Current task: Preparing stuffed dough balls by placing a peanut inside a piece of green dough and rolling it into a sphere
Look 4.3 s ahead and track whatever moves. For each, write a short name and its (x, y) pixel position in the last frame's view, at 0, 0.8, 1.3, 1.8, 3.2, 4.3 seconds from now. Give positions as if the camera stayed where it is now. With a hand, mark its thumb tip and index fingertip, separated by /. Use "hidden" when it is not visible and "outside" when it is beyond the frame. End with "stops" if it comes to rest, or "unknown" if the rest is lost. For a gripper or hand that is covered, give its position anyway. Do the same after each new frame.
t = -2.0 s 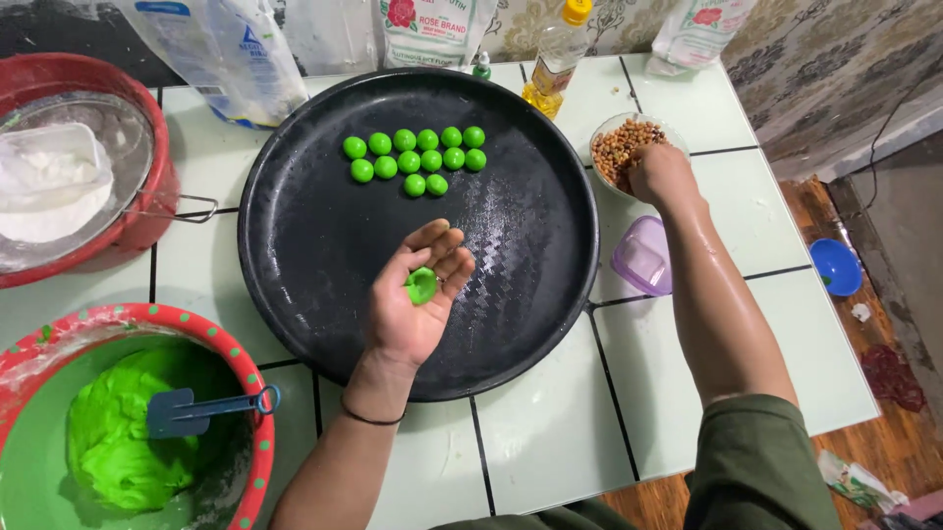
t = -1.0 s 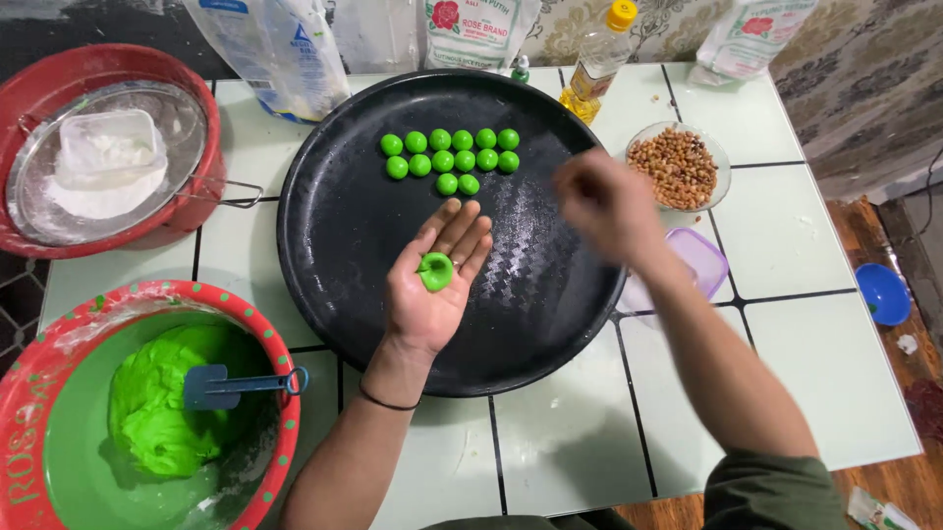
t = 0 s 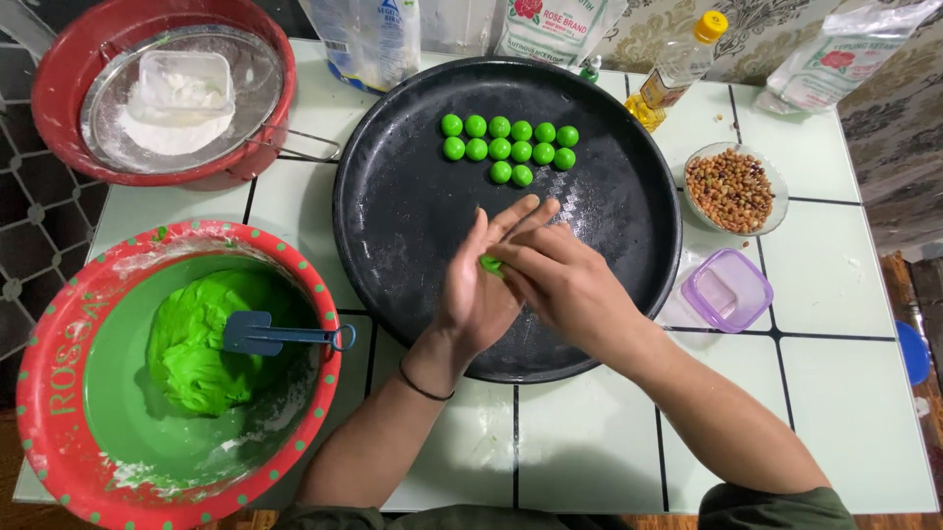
small piece of green dough: (491, 265) (524, 232) (527, 240) (530, 247) (529, 261) (543, 231)
left hand: (477, 211)/(533, 197) (511, 235)/(517, 212) (521, 253)/(523, 224) (531, 262)/(533, 233) (541, 277)/(534, 203) (532, 256)/(529, 216)
right hand: (502, 266)/(493, 248) (538, 246)/(541, 212) (552, 242)/(550, 233) (551, 248)/(552, 235) (532, 260)/(530, 246) (576, 233)/(552, 213)

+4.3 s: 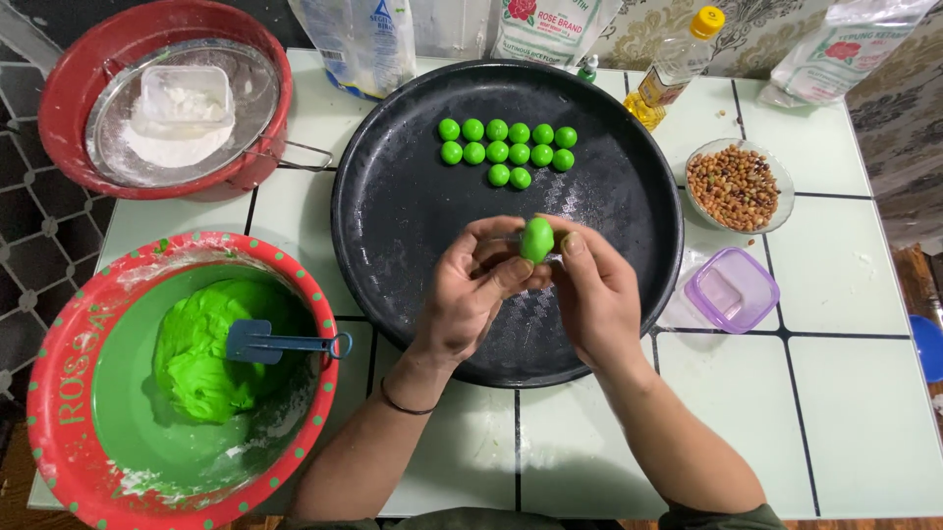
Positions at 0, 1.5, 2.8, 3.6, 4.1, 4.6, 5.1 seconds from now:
small piece of green dough: (536, 238) (551, 205) hidden hidden hidden hidden hidden
left hand: (525, 264)/(522, 223) (530, 273)/(550, 227) (471, 234)/(533, 209) (442, 215)/(511, 184) (463, 223)/(522, 197) (503, 276)/(537, 227) (430, 211)/(495, 175)
right hand: (569, 240)/(545, 220) (570, 223)/(577, 203) (463, 305)/(455, 242) (483, 298)/(468, 246) (459, 332)/(442, 278) (495, 291)/(480, 223) (448, 339)/(445, 259)

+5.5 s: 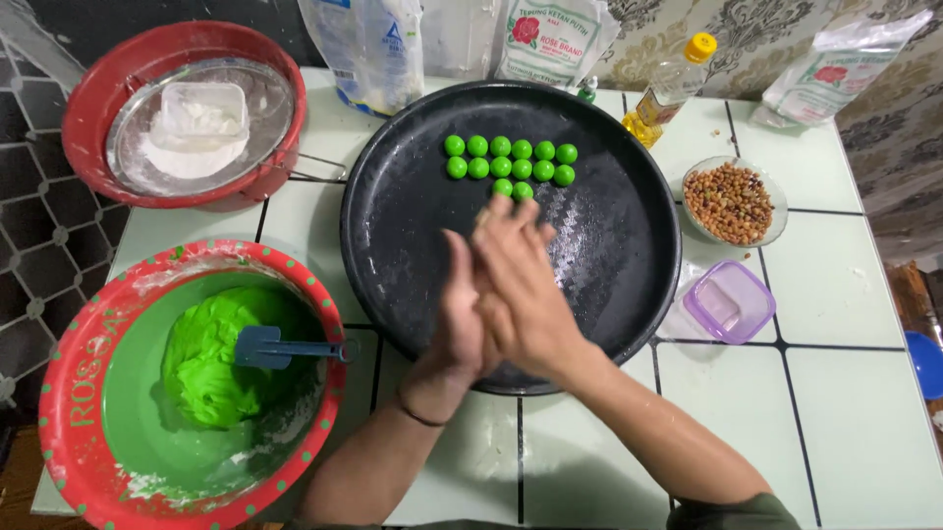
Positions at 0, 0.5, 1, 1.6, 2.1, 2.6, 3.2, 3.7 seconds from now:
left hand: (426, 224)/(493, 185) (472, 225)/(518, 204) (484, 270)/(537, 247) (467, 221)/(539, 204) (447, 220)/(515, 188) (438, 208)/(506, 176) (470, 222)/(542, 205) (487, 248)/(529, 217)
right hand: (475, 308)/(468, 251) (447, 320)/(442, 255) (477, 275)/(478, 213) (479, 280)/(481, 217) (468, 304)/(463, 246) (466, 316)/(454, 255) (454, 311)/(447, 263) (484, 293)/(478, 233)

